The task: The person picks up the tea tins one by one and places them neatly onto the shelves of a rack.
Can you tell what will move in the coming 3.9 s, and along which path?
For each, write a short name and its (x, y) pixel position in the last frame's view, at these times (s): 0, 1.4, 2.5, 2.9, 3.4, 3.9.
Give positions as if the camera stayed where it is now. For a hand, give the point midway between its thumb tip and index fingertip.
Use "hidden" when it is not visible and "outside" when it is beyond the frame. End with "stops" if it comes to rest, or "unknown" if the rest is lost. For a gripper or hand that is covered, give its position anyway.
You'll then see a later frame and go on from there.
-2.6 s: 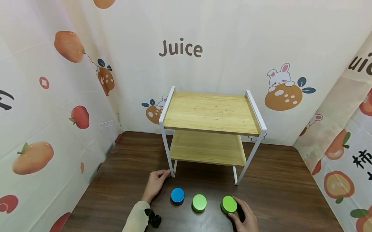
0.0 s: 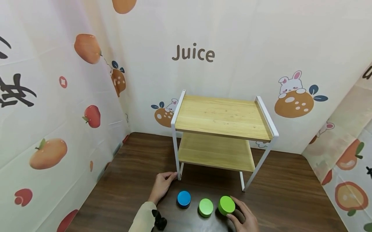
round green tea tin: (227, 206) (218, 201) (213, 196) (212, 193) (210, 188) (206, 184)
right hand: (228, 207) (220, 203) (215, 197) (214, 195) (211, 190) (207, 185)

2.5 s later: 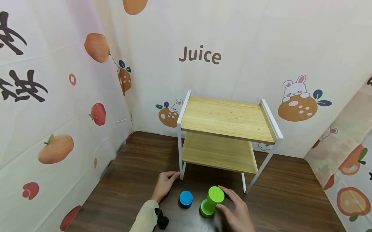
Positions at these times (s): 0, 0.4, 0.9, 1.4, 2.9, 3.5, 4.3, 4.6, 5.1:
round green tea tin: (216, 196) (215, 193) (213, 188) (209, 184) (201, 167) (198, 161) (197, 153) (195, 149) (193, 143)
right hand: (218, 197) (217, 195) (214, 190) (211, 185) (202, 168) (200, 162) (199, 153) (197, 150) (195, 144)

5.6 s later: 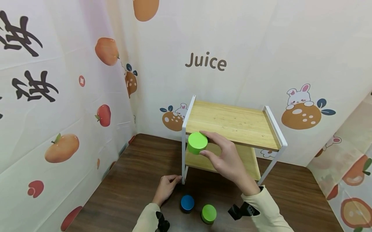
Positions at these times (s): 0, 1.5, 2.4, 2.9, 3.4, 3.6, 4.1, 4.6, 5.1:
round green tea tin: (197, 142) (197, 130) (197, 125) stops
right hand: (200, 143) (199, 131) (198, 125) (199, 123) (199, 123) (200, 123) (201, 123) (207, 128) (211, 144)

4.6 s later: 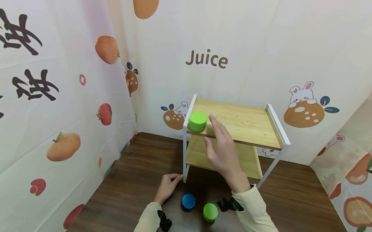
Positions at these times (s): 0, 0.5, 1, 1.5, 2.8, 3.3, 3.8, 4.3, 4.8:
right hand: (208, 127) (212, 143) (210, 161) (211, 182) (207, 210) stops

